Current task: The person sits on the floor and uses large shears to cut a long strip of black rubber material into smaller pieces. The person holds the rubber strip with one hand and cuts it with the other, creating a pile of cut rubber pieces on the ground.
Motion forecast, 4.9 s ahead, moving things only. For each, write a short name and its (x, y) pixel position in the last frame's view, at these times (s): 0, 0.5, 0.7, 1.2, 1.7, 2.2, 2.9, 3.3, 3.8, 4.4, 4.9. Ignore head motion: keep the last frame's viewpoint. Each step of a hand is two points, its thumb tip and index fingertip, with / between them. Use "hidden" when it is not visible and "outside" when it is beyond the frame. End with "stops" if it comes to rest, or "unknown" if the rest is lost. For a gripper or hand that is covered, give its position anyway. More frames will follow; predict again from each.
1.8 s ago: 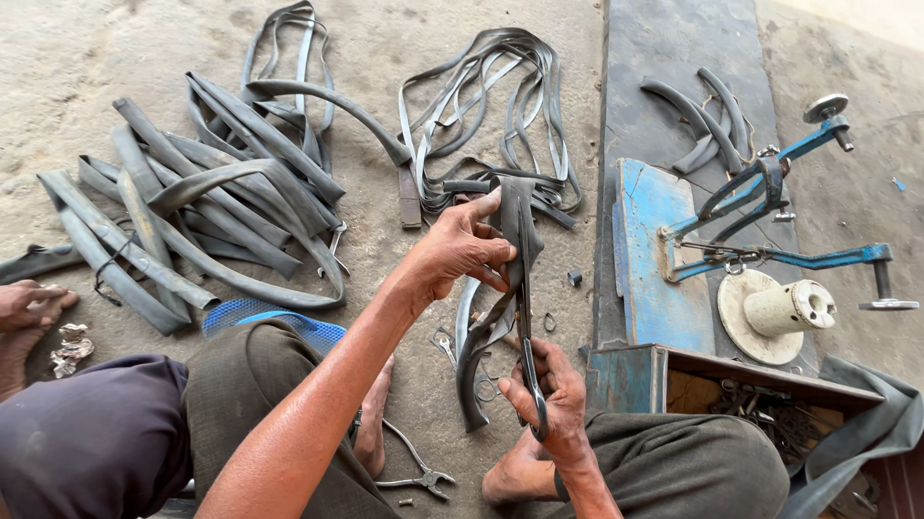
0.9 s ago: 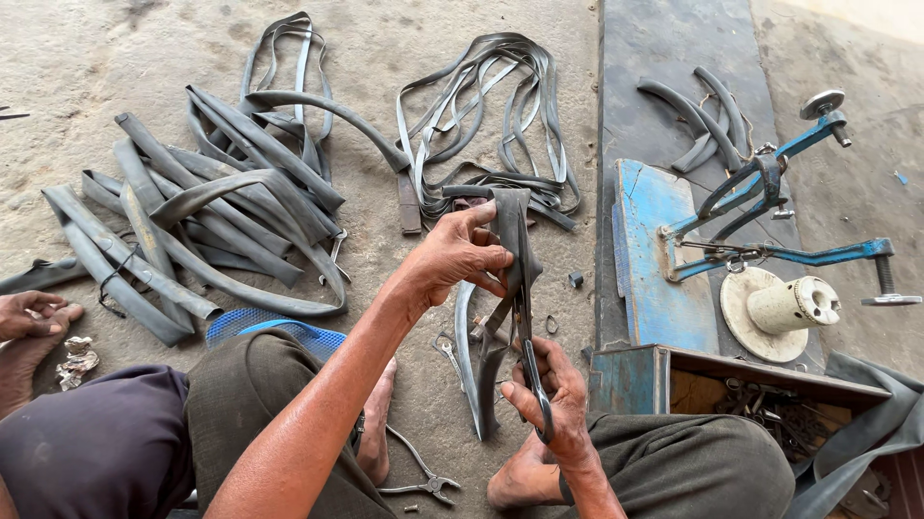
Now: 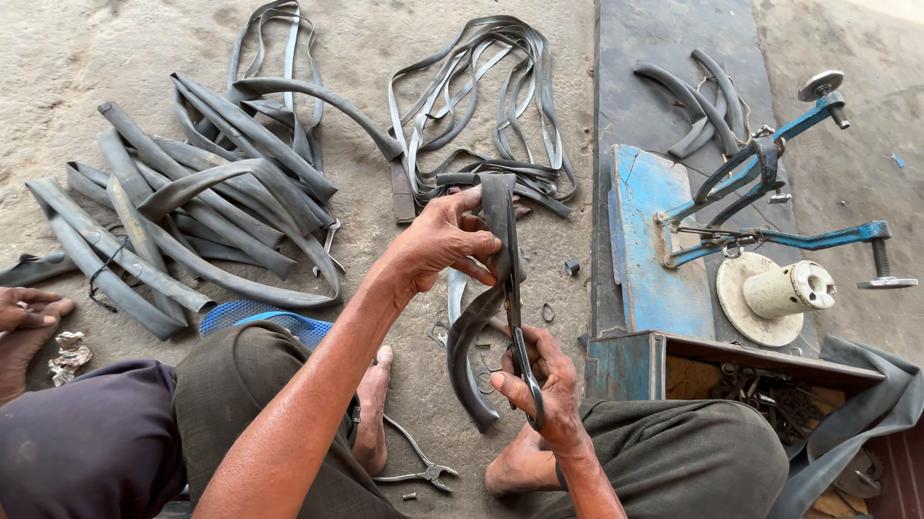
left hand: (498, 242)/(509, 210) (492, 245)/(506, 211) (485, 226)/(497, 206) (496, 239)/(507, 198) (490, 241)/(505, 203) (492, 235)/(501, 203) (485, 234)/(491, 194) (488, 237)/(499, 199) (489, 244)/(499, 197) (491, 239)/(502, 210) (484, 232)/(495, 208)

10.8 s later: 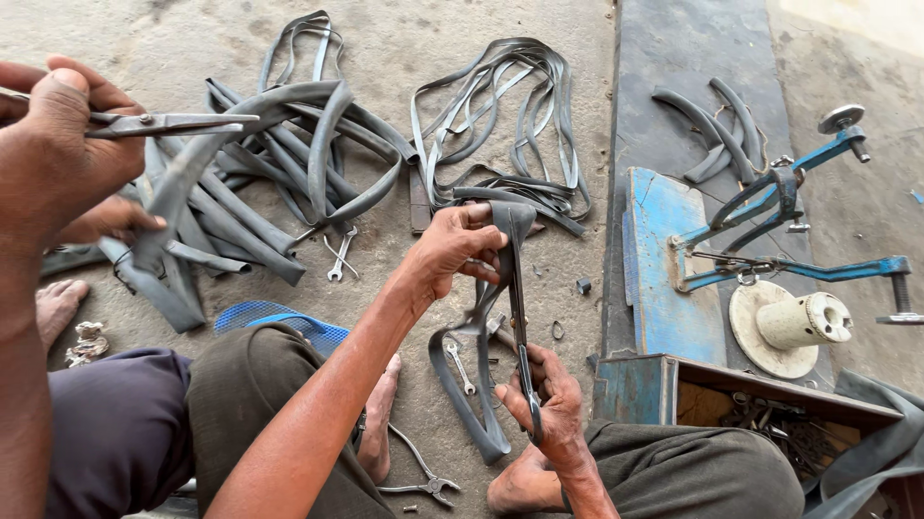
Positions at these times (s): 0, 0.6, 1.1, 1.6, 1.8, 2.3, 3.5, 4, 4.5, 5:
large black shears: (521, 340) (524, 339) (522, 340) (522, 336) (523, 338) (521, 339) (518, 343) (563, 341) (621, 357) (569, 344)
long black rubber strip: (507, 259) (512, 263) (508, 262) (512, 265) (513, 265) (509, 264) (502, 259) (576, 236) (660, 251) (572, 239)
left hand: (505, 238)/(516, 223) (512, 259)/(520, 213) (506, 258)/(513, 217) (510, 261)/(523, 225) (508, 264)/(519, 228) (501, 259)/(513, 225) (497, 237)/(507, 223) (580, 216)/(597, 184) (668, 233)/(685, 194) (574, 232)/(591, 180)
right hand: (500, 391)/(517, 349) (502, 388)/(518, 343) (500, 387)/(520, 348) (499, 386)/(517, 343) (498, 385)/(518, 343) (498, 388)/(516, 347) (496, 390)/(516, 351) (542, 401)/(552, 349) (591, 417)/(606, 357) (546, 410)/(564, 352)

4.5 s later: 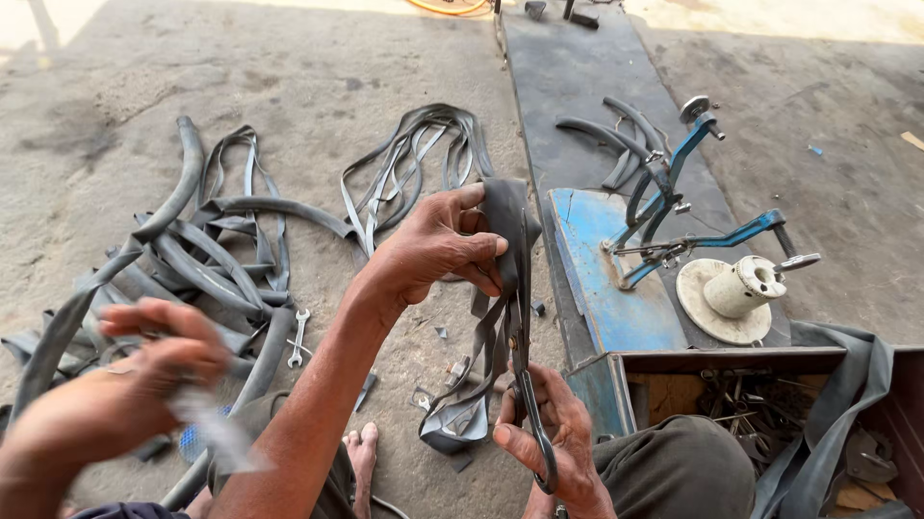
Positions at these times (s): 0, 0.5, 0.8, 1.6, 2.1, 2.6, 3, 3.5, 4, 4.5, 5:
large black shears: (521, 360) (480, 363) (472, 354) (464, 356) (456, 360) (457, 355) (458, 358) stops
long black rubber strip: (508, 259) (442, 269) (437, 276) (432, 282) (416, 271) (427, 284) (423, 284) (413, 282) (419, 292) (407, 285) (419, 289)
left hand: (503, 244)/(516, 207) (437, 263)/(447, 215) (433, 276)/(444, 224) (426, 279)/(432, 225) (406, 257)/(412, 215) (419, 280)/(419, 228) (413, 281)/(415, 231) (405, 270)/(413, 247) (412, 286)/(419, 254) (398, 263)/(406, 246) (413, 280)/(414, 245)
right hand: (503, 424)/(514, 364) (467, 431)/(482, 371) (458, 421)/(471, 363) (448, 414)/(463, 368) (439, 418)/(456, 371) (444, 414)/(459, 364) (442, 415)/(458, 371) (438, 422)/(453, 376) (439, 415)/(452, 371) stops

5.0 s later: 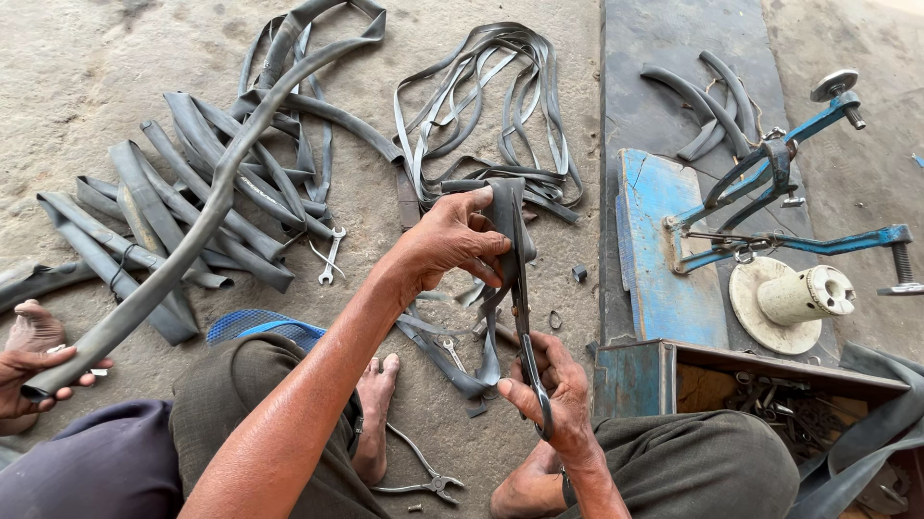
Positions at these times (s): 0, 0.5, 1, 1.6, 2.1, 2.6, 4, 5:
long black rubber strip: (508, 251) (509, 249) (499, 242) (514, 248) (511, 246) (502, 240) (509, 246) (495, 237)
left hand: (507, 241)/(510, 201) (505, 243)/(517, 207) (493, 223)/(501, 194) (512, 240)/(510, 194) (507, 242)/(518, 201) (498, 227)/(497, 182) (506, 242)/(505, 193) (491, 223)/(501, 199)

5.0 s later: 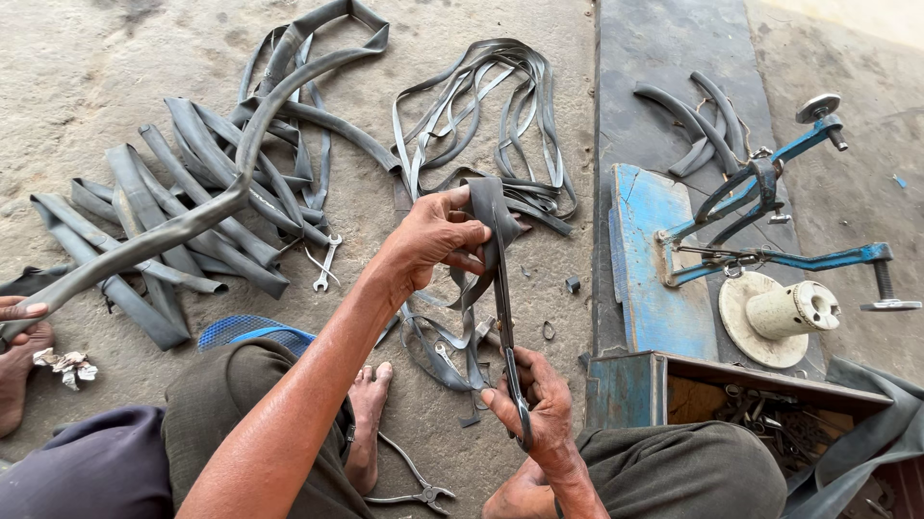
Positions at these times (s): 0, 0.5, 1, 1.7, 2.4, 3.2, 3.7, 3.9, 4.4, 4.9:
left hand: (489, 232)/(499, 209) (498, 256)/(510, 225) (493, 248)/(499, 216) (497, 252)/(511, 219) (493, 236)/(501, 206) (491, 233)/(499, 217) (494, 251)/(505, 223) (495, 251)/(508, 219) (487, 236)/(495, 209) (491, 251)/(505, 219)

